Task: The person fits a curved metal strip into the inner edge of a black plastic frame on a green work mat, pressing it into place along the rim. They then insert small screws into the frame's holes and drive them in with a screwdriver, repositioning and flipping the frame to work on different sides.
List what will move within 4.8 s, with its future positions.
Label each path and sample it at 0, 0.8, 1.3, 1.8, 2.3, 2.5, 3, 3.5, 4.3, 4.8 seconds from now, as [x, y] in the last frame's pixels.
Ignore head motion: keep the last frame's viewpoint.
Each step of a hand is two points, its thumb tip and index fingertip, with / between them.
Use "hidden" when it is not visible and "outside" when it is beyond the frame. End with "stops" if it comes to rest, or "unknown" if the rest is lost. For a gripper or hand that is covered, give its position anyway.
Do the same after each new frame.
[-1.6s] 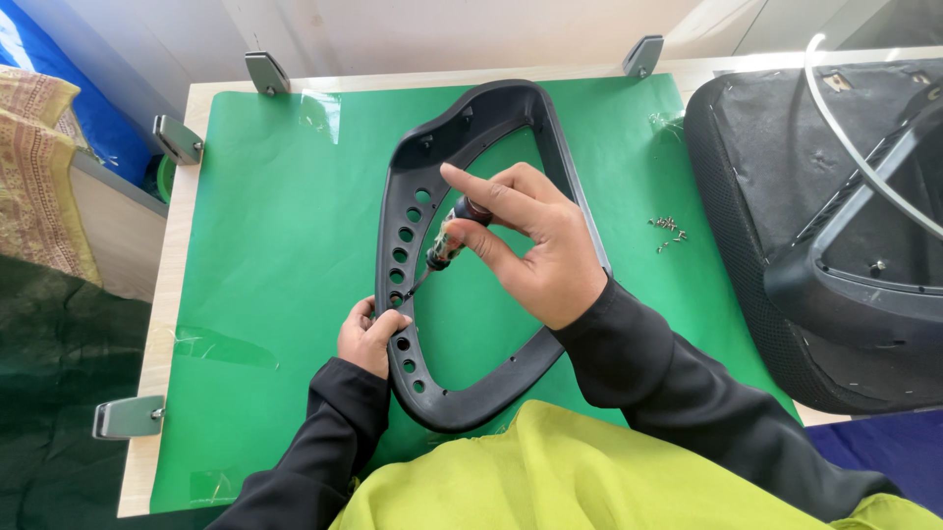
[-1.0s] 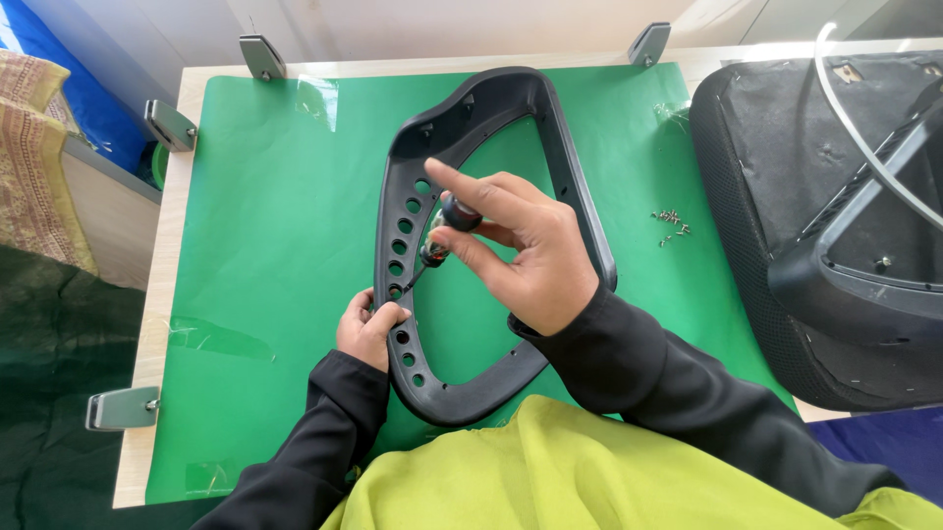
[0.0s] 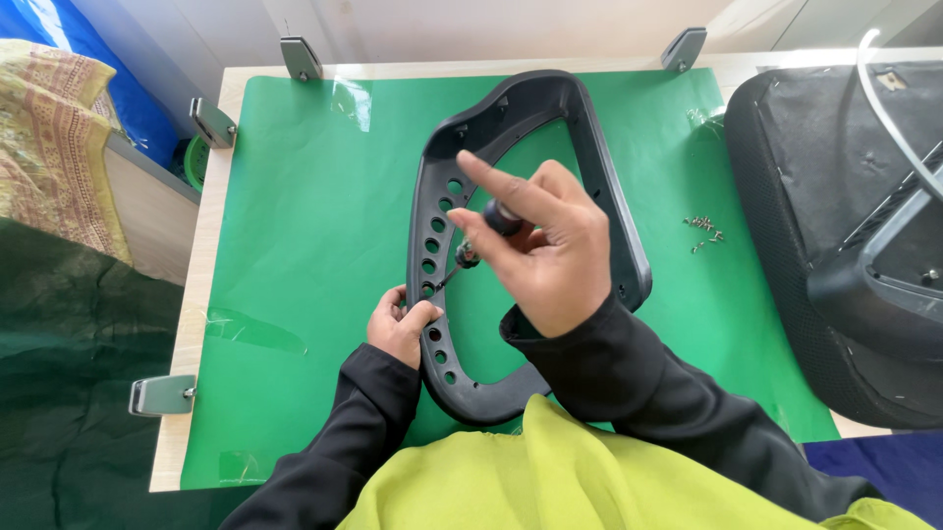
screwdriver with red and black handle: [474, 247] [480, 227] [495, 235] [480, 245] [471, 241] [462, 241] [490, 233] [476, 235] stops
right hand: [456, 223]/[467, 155] [501, 202]/[504, 124] [505, 206]/[509, 150] [484, 242]/[470, 178] [477, 221]/[471, 146] [461, 234]/[452, 171] [511, 211]/[513, 120] [470, 224]/[464, 161] [470, 216]/[464, 159] [487, 220]/[470, 162]

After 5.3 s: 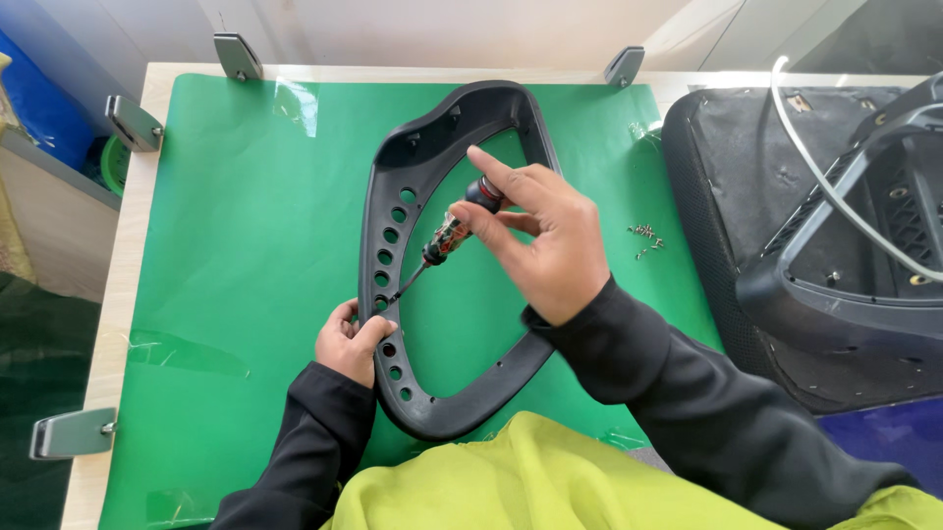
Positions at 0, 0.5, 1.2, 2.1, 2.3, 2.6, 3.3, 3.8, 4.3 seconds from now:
screwdriver with red and black handle: [443, 240] [405, 231] [429, 217] [406, 230] [416, 226] [542, 214] hidden hidden hidden
left hand: [386, 321]/[379, 302] [391, 321]/[382, 298] [386, 321]/[376, 295] [388, 321]/[379, 296] [390, 318]/[383, 296] [387, 318]/[382, 298] [390, 312]/[381, 302] [405, 283]/[357, 290] [410, 279]/[367, 283]
right hand: [462, 215]/[470, 147] [428, 234]/[402, 149] [453, 199]/[457, 127] [401, 234]/[388, 160] [412, 217]/[412, 124] [595, 160]/[626, 117] [556, 301]/[590, 282] [557, 308]/[569, 291] [564, 302]/[570, 288]

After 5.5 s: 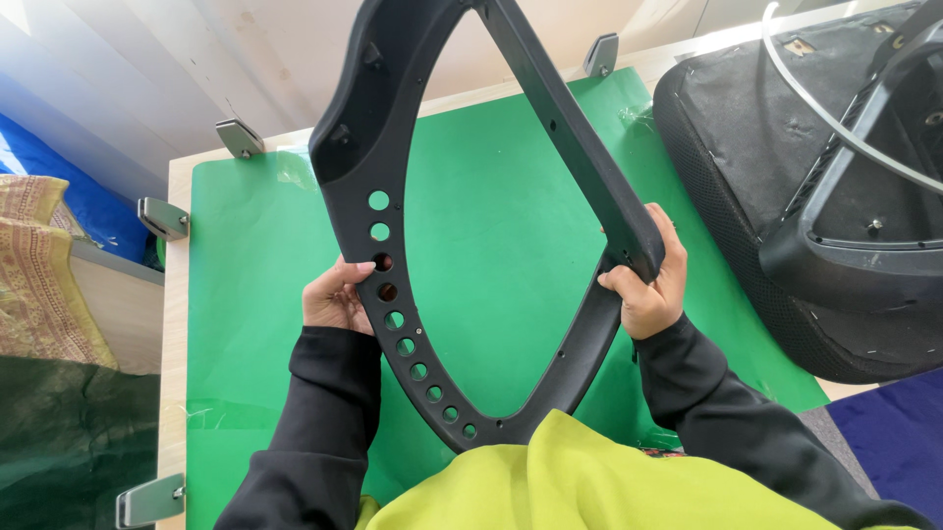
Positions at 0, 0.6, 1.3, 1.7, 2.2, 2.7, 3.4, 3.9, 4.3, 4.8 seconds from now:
black plastic armrest frame: [474, 206] [423, 198] [384, 174] [400, 222] [420, 262] [434, 275] [440, 277] stops
screwdriver with red and black handle: hidden hidden [644, 252] [571, 232] [490, 297] [477, 310] [464, 315] [461, 317] [461, 319] [462, 325]
left hand: [364, 267]/[372, 239] [323, 241]/[329, 216] [376, 216]/[366, 173] [415, 272]/[432, 267] [431, 341]/[441, 332] [440, 397]/[433, 373] [355, 338]/[366, 329] [362, 342]/[368, 328] [396, 345]/[400, 335] [407, 343]/[401, 336]
right hand: [611, 277]/[609, 227] [570, 306]/[569, 226] [654, 145]/[601, 162] [526, 235]/[535, 217] [458, 321]/[471, 310] [447, 331]/[466, 326] [445, 340]/[461, 330] stops

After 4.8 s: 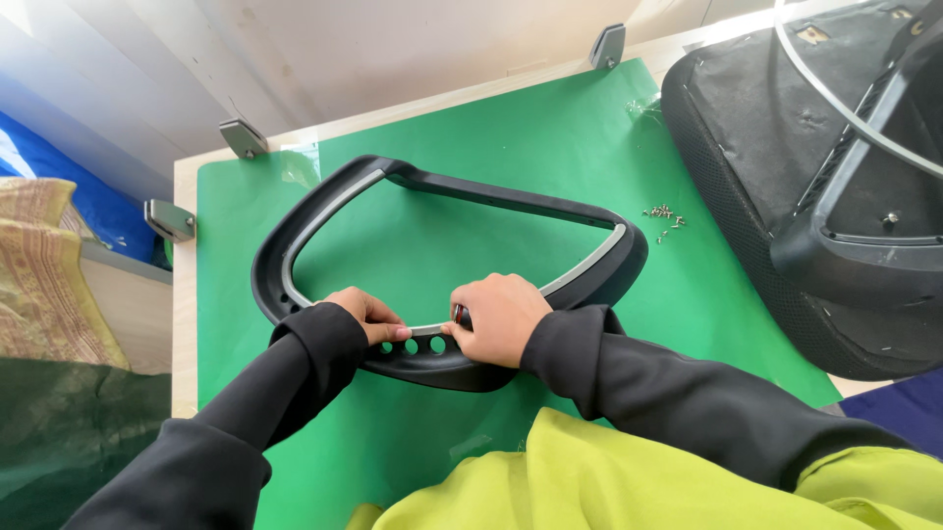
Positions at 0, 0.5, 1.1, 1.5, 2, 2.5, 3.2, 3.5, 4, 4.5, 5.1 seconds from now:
black plastic armrest frame: [442, 271] [439, 266] [429, 264] [440, 266] [437, 262] [445, 263] [453, 124] [401, 237] [434, 276] [436, 268] [421, 278]
screwdriver with red and black handle: [461, 315] [535, 292] [527, 277] [551, 259] [580, 313] [682, 324] [707, 209] [627, 374] [677, 359] [624, 340] [648, 293]
left hand: [406, 335]/[400, 329] [475, 313]/[474, 321] [481, 314]/[476, 319] [478, 312]/[477, 319] [464, 326]/[446, 313] [508, 297]/[507, 298] [471, 224]/[477, 210] [464, 266]/[478, 245] [496, 308]/[498, 286] [444, 360]/[413, 330] [492, 279]/[472, 268]
right hand: [446, 329]/[461, 325] [502, 299]/[517, 282] [524, 297]/[546, 290] [526, 292]/[547, 284] [543, 333]/[539, 307] [631, 258]/[632, 265] [569, 225]/[586, 140] [558, 318]/[513, 312] [572, 385]/[550, 384] [569, 384]/[545, 376] [536, 322]/[552, 272]

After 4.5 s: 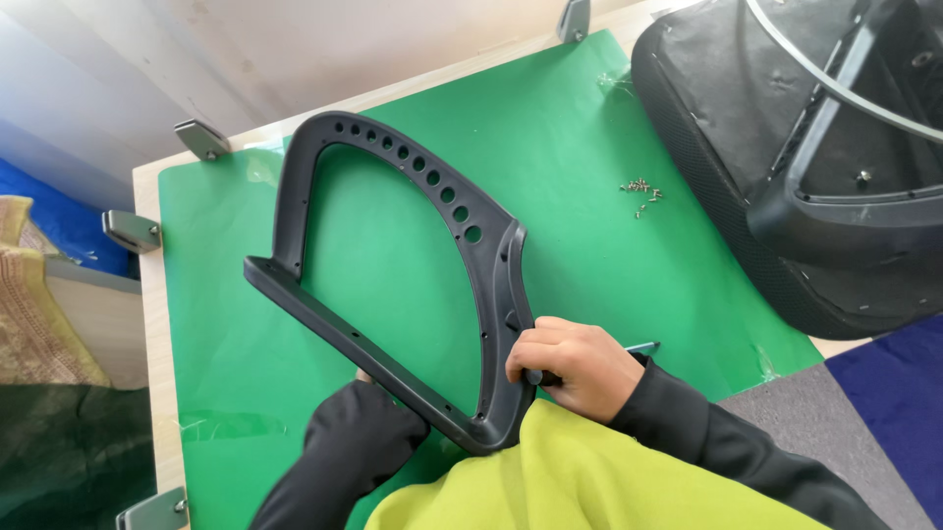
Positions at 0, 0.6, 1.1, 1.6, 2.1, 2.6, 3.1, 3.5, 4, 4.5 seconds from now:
screwdriver with red and black handle: [567, 370] [553, 316] [528, 324] [539, 311] [585, 278] [644, 281] [648, 268] stops
small metal screw: hidden hidden hidden hidden hidden hidden hidden hidden [623, 197] [511, 211]
left hand: [421, 368]/[386, 341] [465, 277]/[445, 266] [453, 269]/[461, 270] [452, 268]/[462, 268] [457, 259]/[454, 259] [460, 261]/[458, 265] [462, 264]/[459, 264] [463, 264]/[458, 265] [461, 265]/[459, 265] [462, 280]/[457, 266]
right hand: [545, 382]/[520, 377] [507, 323]/[518, 270] [493, 342]/[500, 319] [497, 328]/[512, 298] [563, 270]/[588, 279] [554, 258]/[569, 249] [585, 220]/[594, 211] [627, 204]/[623, 187] [624, 198]/[631, 195] [520, 218]/[517, 209]

